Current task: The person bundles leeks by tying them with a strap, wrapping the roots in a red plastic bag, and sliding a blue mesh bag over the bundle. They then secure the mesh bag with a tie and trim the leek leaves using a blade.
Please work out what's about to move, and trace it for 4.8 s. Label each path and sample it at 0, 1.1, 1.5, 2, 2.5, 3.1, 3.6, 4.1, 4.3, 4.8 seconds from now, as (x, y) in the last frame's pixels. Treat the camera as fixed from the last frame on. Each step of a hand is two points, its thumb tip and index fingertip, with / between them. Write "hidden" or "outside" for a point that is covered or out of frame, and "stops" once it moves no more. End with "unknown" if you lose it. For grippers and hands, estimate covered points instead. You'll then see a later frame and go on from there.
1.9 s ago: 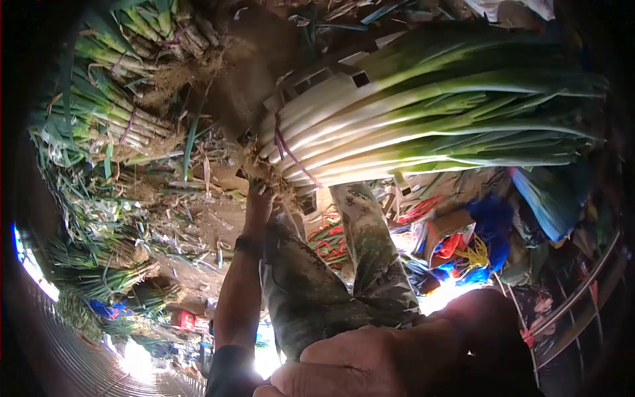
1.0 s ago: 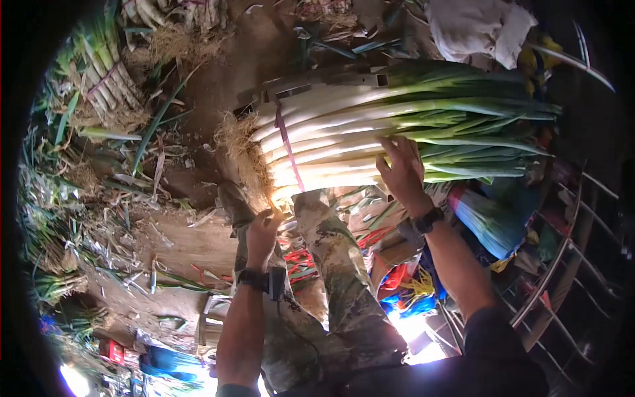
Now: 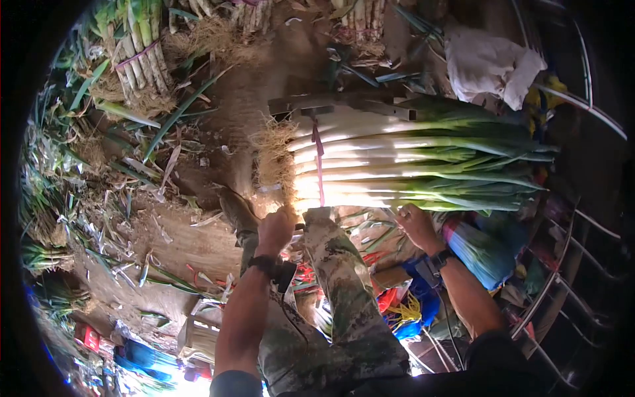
left hand: (292, 214)/(286, 217) (144, 225)/(147, 224) (226, 188)/(194, 166) (291, 198)/(264, 182) (337, 314)/(335, 311) (385, 310)/(387, 301) (411, 295)/(411, 287) (373, 322)/(370, 317) (373, 307)/(371, 302) (367, 311)/(364, 303)
right hand: (396, 216)/(401, 213) (395, 215)/(400, 213) (390, 222)/(396, 213) (398, 222)/(399, 215) (356, 219)/(360, 223) (333, 273)/(339, 267) (329, 307)/(335, 294) (300, 261)/(304, 253) (288, 237)/(288, 228) (286, 217)/(283, 209)

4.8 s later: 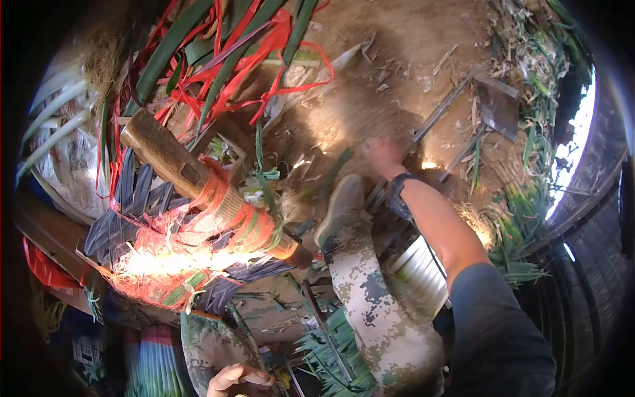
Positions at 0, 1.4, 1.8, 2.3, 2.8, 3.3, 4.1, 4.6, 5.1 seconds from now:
left hand: (243, 395)/(239, 365) (247, 395)/(241, 360) outside/(241, 363) outside/(240, 363) outside/(232, 368) outside/(229, 371) (194, 381)/(195, 359) (64, 310)/(67, 306) (56, 287)/(59, 289)
right hand: (364, 144)/(371, 147) (366, 157)/(373, 156) (360, 130)/(367, 137) (357, 125)/(367, 130) (360, 141)/(369, 142) (349, 131)/(359, 135) (211, 330)/(213, 318) (158, 364)/(179, 368) (145, 360)/(158, 359)

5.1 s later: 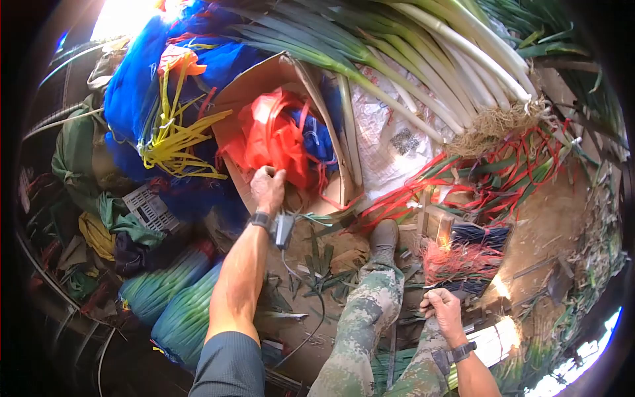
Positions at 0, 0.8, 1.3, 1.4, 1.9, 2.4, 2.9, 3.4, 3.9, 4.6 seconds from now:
red plastic bag: (268, 141) (375, 249) (452, 284) (462, 293) (483, 314) (506, 339) (520, 342) (521, 349) (538, 364) (548, 337)
left hand: (281, 170)/(273, 173) (407, 319)/(407, 309) (416, 289)/(418, 273) (448, 316)/(449, 302) (466, 311)/(466, 306) (495, 348)/(494, 341) (502, 355)/(500, 348) (534, 339)/(532, 337) (547, 363)/(547, 357) (568, 341)/(568, 337)
right hand: (432, 292)/(427, 297) (410, 283)/(411, 268) (483, 299)/(471, 290) (484, 305)/(474, 297) (504, 330)/(499, 320) (503, 357)/(502, 349) (513, 364)/(513, 363) (512, 374)/(520, 370) (530, 385)/(536, 382) (537, 347)/(535, 342)

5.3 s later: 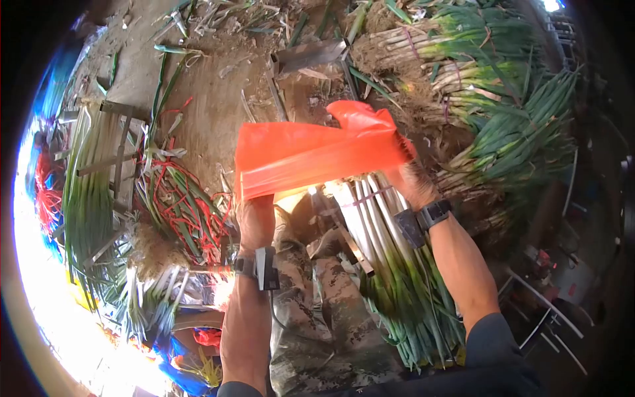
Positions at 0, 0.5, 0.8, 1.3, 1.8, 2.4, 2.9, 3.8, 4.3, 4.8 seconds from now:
red plastic bag: (319, 152) (365, 123) (356, 116) (355, 153) (362, 164) (366, 177) (361, 174) stops
left hand: (270, 186)/(263, 173) (306, 138)/(318, 129) (312, 125)/(323, 123) (327, 153)/(336, 154) (333, 190)/(336, 189) (344, 219)/(343, 216) (335, 209)/(332, 210) (341, 205)/(335, 206) (337, 221)/(330, 220) (279, 330)/(277, 326)
right hand: (394, 134)/(373, 119) (424, 113)/(404, 109) (405, 108)/(388, 109) (403, 159)/(396, 165) (404, 159)/(404, 161) (414, 185)/(408, 178) (422, 191)/(421, 187) (416, 161)/(418, 157) (416, 197)/(416, 189) (397, 261)/(394, 266)

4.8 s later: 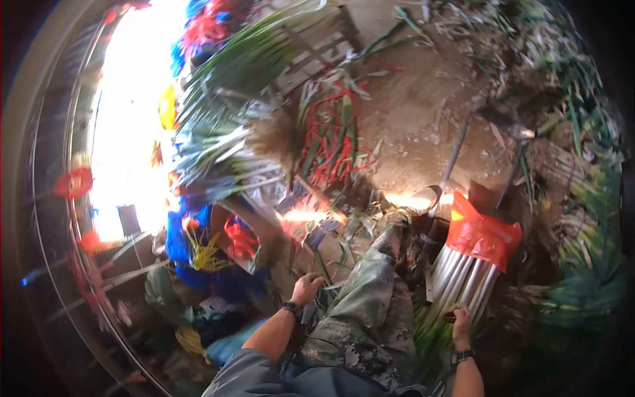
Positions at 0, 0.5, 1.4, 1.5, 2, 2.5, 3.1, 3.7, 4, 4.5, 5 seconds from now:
blue mesh bag with red drawstring: hidden hidden (242, 284) (242, 284) (242, 284) (242, 284) (228, 289) (304, 311) (307, 328) (314, 336) (339, 327)
left hand: (323, 279)/(321, 276) (296, 325)/(299, 325) (231, 306)/(236, 309) (227, 308)/(232, 310) (226, 303)/(232, 303) (220, 292)/(218, 291) (208, 304)/(211, 295) (189, 271)/(192, 271) (183, 263)/(185, 263) (162, 277)/(163, 278) (136, 271)/(137, 268)
right hand: (458, 309)/(452, 311) (421, 305)/(417, 306) (233, 310)/(239, 314) (231, 311)/(237, 314) (234, 310)/(241, 313) (228, 307)/(232, 309) (215, 295)/(220, 299) (270, 337)/(277, 336) (276, 340)/(282, 341) (279, 344)/(285, 346) (319, 359)/(325, 361)

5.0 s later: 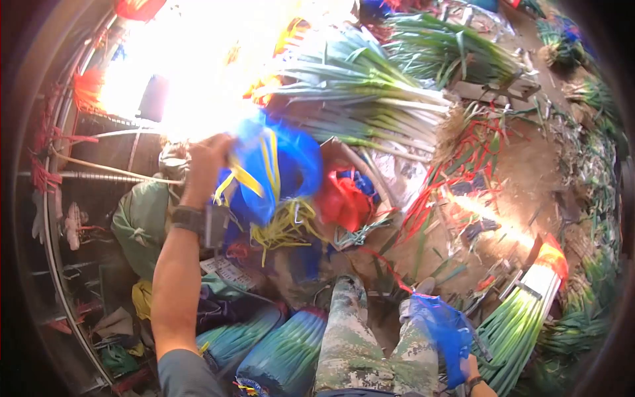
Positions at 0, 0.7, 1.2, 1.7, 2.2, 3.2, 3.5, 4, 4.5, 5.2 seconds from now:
blue mesh bag with red drawstring: (444, 330) (536, 300) (511, 317) (565, 308) (595, 255) (592, 263) (593, 292) (586, 314) (585, 298) (602, 281)
blue mesh bag with yellow drawstring: (273, 167) (371, 177) (371, 177) (371, 177) (371, 177) (371, 177) (371, 177) (371, 177) (371, 177) hidden
left hand: (223, 143)/(229, 140) (559, 275)/(550, 276) (570, 280)/(571, 280) unknown
right hand: (458, 357)/(459, 359) (555, 333)/(560, 321) (491, 390)/(496, 378) unknown

